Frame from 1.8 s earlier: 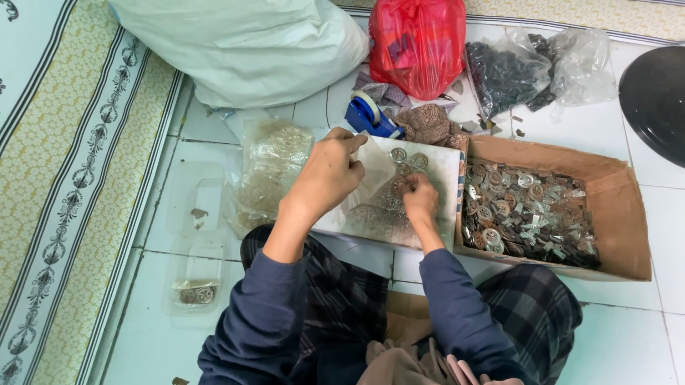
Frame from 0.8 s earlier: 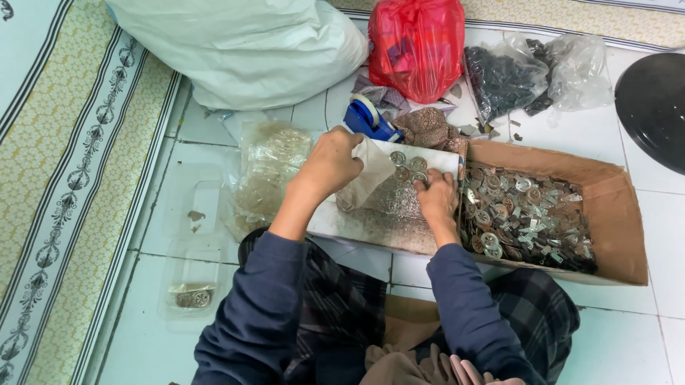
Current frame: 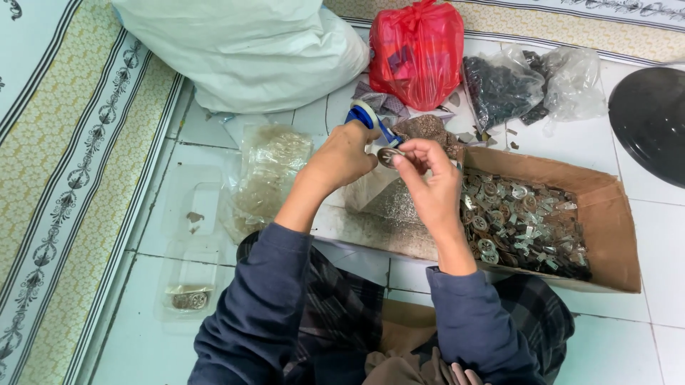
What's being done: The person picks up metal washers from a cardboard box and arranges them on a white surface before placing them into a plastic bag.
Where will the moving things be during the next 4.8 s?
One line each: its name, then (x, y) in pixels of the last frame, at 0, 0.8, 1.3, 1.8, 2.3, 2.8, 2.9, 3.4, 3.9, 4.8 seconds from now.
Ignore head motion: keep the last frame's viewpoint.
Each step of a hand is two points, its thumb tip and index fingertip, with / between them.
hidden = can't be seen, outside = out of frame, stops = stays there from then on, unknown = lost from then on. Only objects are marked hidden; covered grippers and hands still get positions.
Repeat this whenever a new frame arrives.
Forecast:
small clear plastic bag: (370, 184) (376, 179) (383, 176) (385, 178) (383, 181) (380, 179) (379, 181) (382, 180) (381, 176) (374, 177)
round metal washer: (401, 162) (401, 162) (401, 162) (401, 162) (401, 162) (401, 169) (401, 170) (422, 163) hidden hidden
round metal washer: (418, 168) (418, 168) (418, 168) (418, 168) (418, 168) (418, 168) (418, 168) (418, 168) (418, 168) (406, 160)
left hand: (370, 158)/(374, 135) (368, 161)/(378, 132) (374, 161)/(386, 134) (378, 166)/(384, 141) (367, 170)/(380, 140) (366, 171)/(377, 144) (365, 172)/(373, 148) (369, 172)/(376, 147) (360, 169)/(374, 138) (368, 163)/(373, 138)
right hand: (397, 158)/(399, 148) (402, 180)/(408, 174) (404, 182)/(411, 176) (405, 160)/(414, 150) (407, 162)/(411, 155) (398, 170)/(408, 169) (399, 172)/(408, 170) (423, 158)/(432, 158) (424, 159)/(428, 154) (412, 160)/(413, 150)

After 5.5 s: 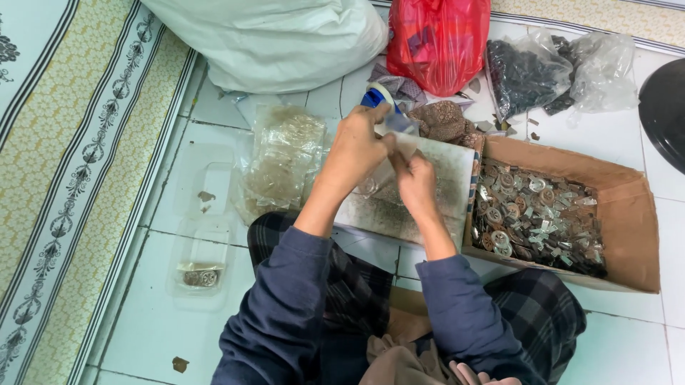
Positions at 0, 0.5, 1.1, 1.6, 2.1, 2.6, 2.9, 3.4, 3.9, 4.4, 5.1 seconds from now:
small clear plastic bag: (385, 163) (414, 157) (407, 157) (394, 189) (392, 224) (392, 225) (391, 222) (393, 223) (392, 219) (397, 206) (398, 202)
left hand: (387, 137)/(383, 108) (342, 163)/(346, 148) (348, 188)/(351, 175) (351, 209)/(354, 191) (375, 229)/(399, 211) (382, 212)/(399, 200) (384, 212)/(392, 199) (378, 222)/(391, 205) (374, 237)/(387, 231) (371, 224)/(372, 218) (395, 246)/(399, 213)
right hand: (395, 156)/(394, 170) (426, 149)/(424, 149) (423, 145)/(421, 148) (417, 201)/(403, 194) (402, 256)/(388, 248) (403, 211)/(403, 191) (398, 215)/(400, 200) (401, 223)/(400, 207) (408, 245)/(396, 232) (413, 234)/(414, 231) (407, 232)/(403, 214)

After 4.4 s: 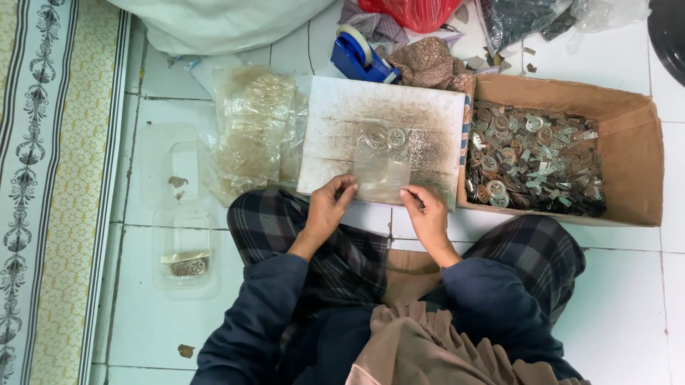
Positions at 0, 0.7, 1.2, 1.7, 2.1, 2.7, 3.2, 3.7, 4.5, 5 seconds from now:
small clear plastic bag: (382, 164) (383, 158) (383, 162) (384, 153) (384, 152) (384, 150) (382, 149) (382, 149) (381, 146) (379, 144)
left hand: (355, 188)/(357, 180) (385, 206)/(386, 171) (366, 195)/(371, 179) (362, 165)/(363, 156) (370, 159)/(373, 147) (372, 168)/(380, 159) (365, 167)/(363, 161) (361, 161)/(360, 152) (360, 157)/(354, 153) (360, 149)/(355, 147)
right hand: (403, 193)/(403, 189) (396, 190)/(390, 172) (387, 208)/(390, 174) (400, 172)/(405, 155) (398, 164)/(396, 159) (387, 176)/(397, 159) (401, 168)/(403, 165) (402, 164)/(406, 159) (400, 160)/(406, 157) (400, 150)/(409, 155)

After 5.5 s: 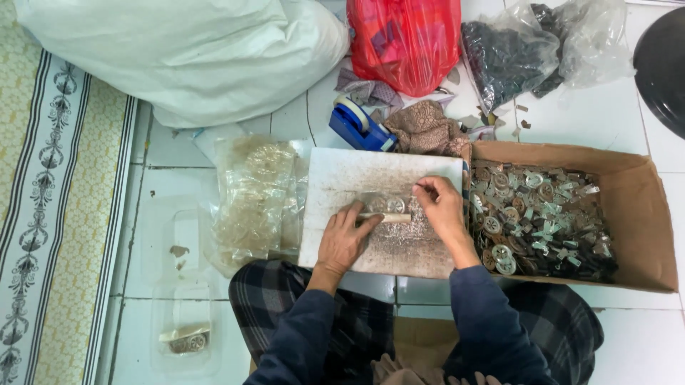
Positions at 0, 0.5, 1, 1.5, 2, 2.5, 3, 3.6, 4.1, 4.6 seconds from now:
small clear plastic bag: (385, 209) (386, 208) (386, 210) (383, 209) (382, 210) (380, 209) (380, 211) (385, 210) (321, 238) (218, 303)
piece of clear tape: hidden hidden hidden (396, 142) (402, 148) (394, 205) (387, 211) hidden hidden hidden
left hand: (371, 222)/(382, 216) (369, 222)/(381, 214) (368, 222)/(380, 214) (367, 221)/(379, 215) (367, 224)/(377, 216) (365, 220)/(375, 213) (364, 220)/(373, 216) (373, 220)/(368, 194) (310, 245)/(302, 231) (234, 317)/(227, 307)
right hand: (414, 191)/(419, 186) (386, 133)/(386, 133) (383, 142)/(385, 140) (396, 144)/(397, 144) (409, 150)/(407, 151) (395, 201)/(397, 200) (392, 213)/(396, 206) (394, 214)/(406, 204) (334, 232)/(342, 207) (205, 289)/(187, 281)

